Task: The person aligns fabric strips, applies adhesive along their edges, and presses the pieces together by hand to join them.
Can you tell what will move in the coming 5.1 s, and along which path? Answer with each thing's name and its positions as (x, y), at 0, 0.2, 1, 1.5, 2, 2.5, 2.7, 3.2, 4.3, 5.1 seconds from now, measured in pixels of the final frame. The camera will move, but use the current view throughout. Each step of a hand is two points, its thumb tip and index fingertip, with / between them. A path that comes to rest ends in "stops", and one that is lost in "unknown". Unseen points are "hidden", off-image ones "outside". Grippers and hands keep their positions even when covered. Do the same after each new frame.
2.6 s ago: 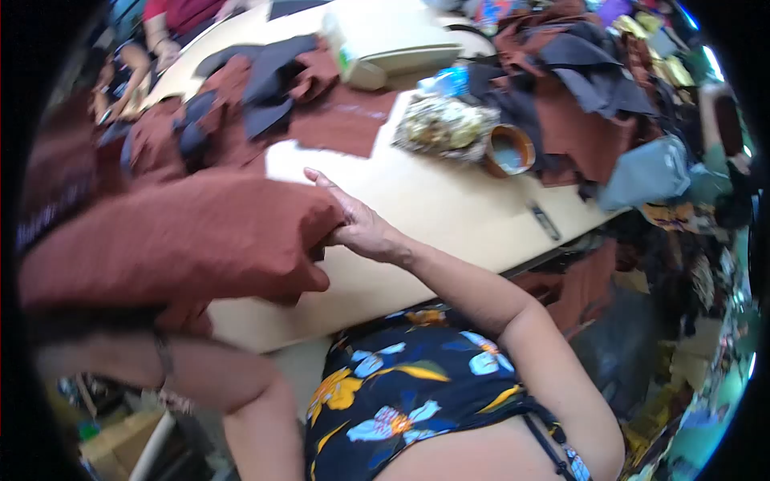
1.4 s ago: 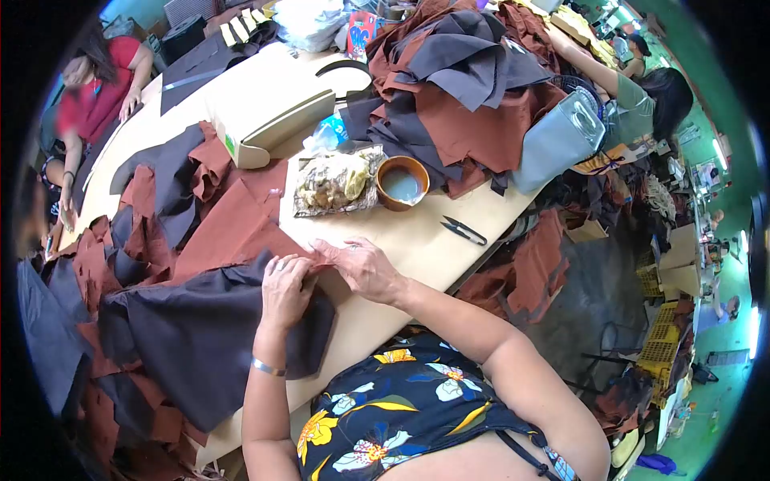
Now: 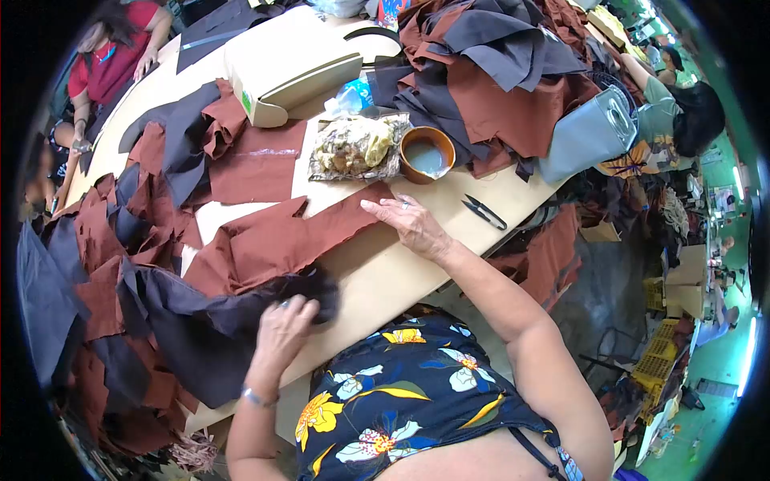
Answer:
rust-brown and dark navy fabric panel: (229, 289) (221, 283) (236, 287) (233, 296) (236, 300) (241, 302) stops
left hand: (304, 321)/(307, 311) (268, 357)/(258, 357) (303, 286)/(302, 265) (315, 306)/(307, 302) (316, 298)/(321, 274) (323, 299)/(330, 274) (323, 300)/(330, 275) (321, 303)/(329, 278) (313, 305)/(317, 281) (316, 306)/(315, 287)
right hand: (391, 218)/(365, 202) (395, 218)/(369, 202) (398, 219)/(371, 203) (395, 222)/(367, 207) (436, 187)/(430, 157) (433, 247)/(412, 228) (423, 249)/(410, 224) (416, 247)/(407, 220) (435, 202)/(413, 178) (394, 273)/(371, 256)

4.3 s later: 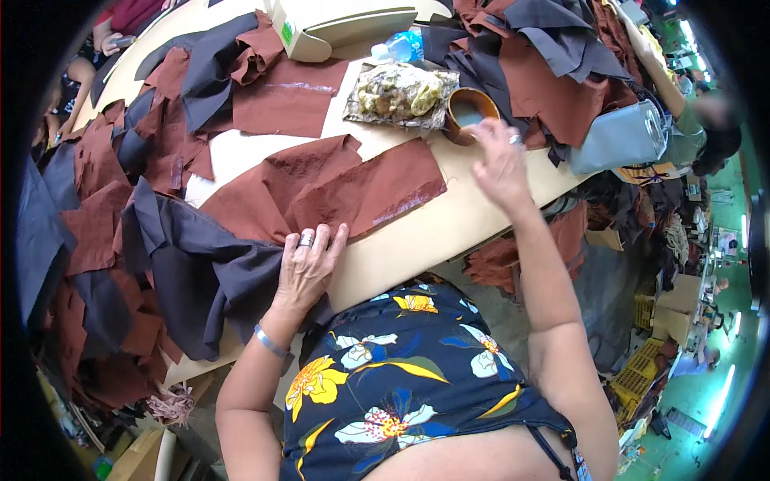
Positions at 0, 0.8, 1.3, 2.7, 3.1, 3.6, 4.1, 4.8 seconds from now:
rust-brown and dark navy fabric panel: (247, 238) (252, 240) (248, 236) (252, 244) (228, 244) (236, 237) hidden (55, 254)
left hand: (330, 252)/(338, 225) (333, 253)/(336, 232) (319, 247)/(317, 231) (315, 262)/(316, 242) (257, 245)/(268, 216) (142, 192)/(141, 186) unknown
right hand: (477, 163)/(460, 135) (423, 229)/(401, 207) (399, 242)/(390, 209) (393, 250)/(374, 228) (445, 218)/(420, 190) (454, 217)/(443, 182) (444, 232)/(432, 194) (544, 78)/(553, 39)

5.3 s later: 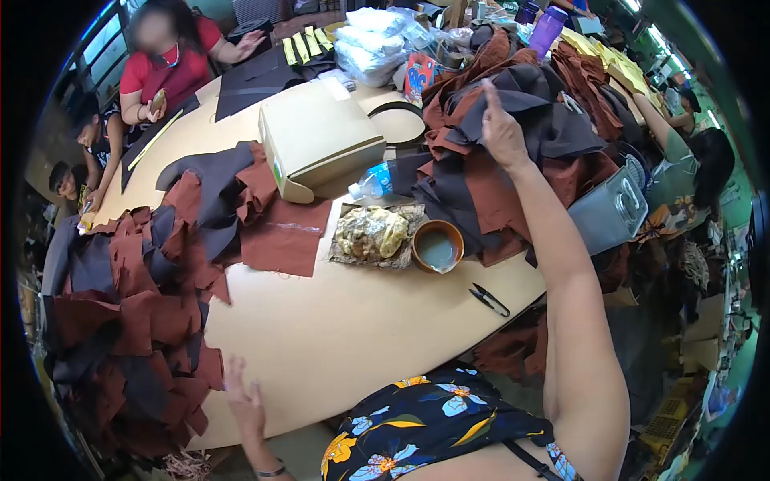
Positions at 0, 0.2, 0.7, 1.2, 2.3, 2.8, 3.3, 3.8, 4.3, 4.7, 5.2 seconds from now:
rust-brown and dark navy fabric panel: (529, 114) (513, 125) (507, 131) (505, 131) (219, 381) (272, 375) (317, 376) (224, 349) (222, 340) (226, 352) (223, 360)
left hand: (252, 385)/(239, 360) (287, 392)/(280, 372) (288, 392)/(283, 375) (289, 391)/(283, 375) (212, 369)/(197, 354) (256, 384)/(245, 353) (226, 332)/(226, 311) (216, 381)/(218, 355) (286, 347)/(287, 341) (195, 363)/(193, 353) (250, 335)/(256, 316)
right hand: (490, 118)/(498, 81) (513, 145)/(531, 100) (483, 169)/(475, 123) (541, 133)/(526, 97) (232, 375)/(191, 326) (240, 396)/(206, 362) (327, 399)/(284, 311) (351, 314)/(362, 275) (333, 360)/(305, 346) (340, 327)/(305, 310) (326, 303)/(286, 295)

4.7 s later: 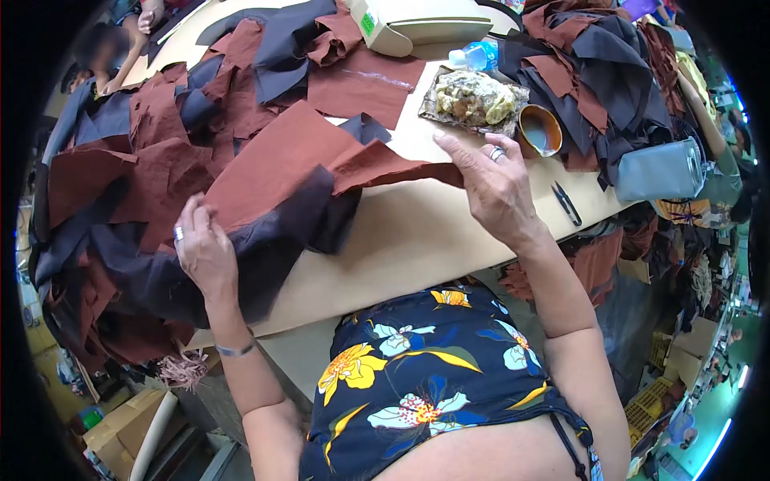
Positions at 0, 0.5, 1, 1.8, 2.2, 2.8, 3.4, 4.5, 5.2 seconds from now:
rust-brown and dark navy fabric panel: (277, 198) (272, 209) (313, 220) stops
left hand: (226, 217)/(227, 203) (314, 181)/(333, 152) (396, 235)/(408, 216) (386, 233)/(403, 209) (389, 236)/(404, 214) (391, 240)/(406, 215) (390, 240)/(405, 216) (389, 240)/(404, 216) (387, 241)/(396, 222)
right hand: (463, 168)/(436, 133) (454, 135)/(418, 107) (506, 185)/(490, 166) (534, 170)/(533, 141) (538, 167)/(543, 140) (511, 218)/(506, 190) (509, 214)/(504, 185) (560, 162)/(551, 139) (459, 234)/(457, 203)

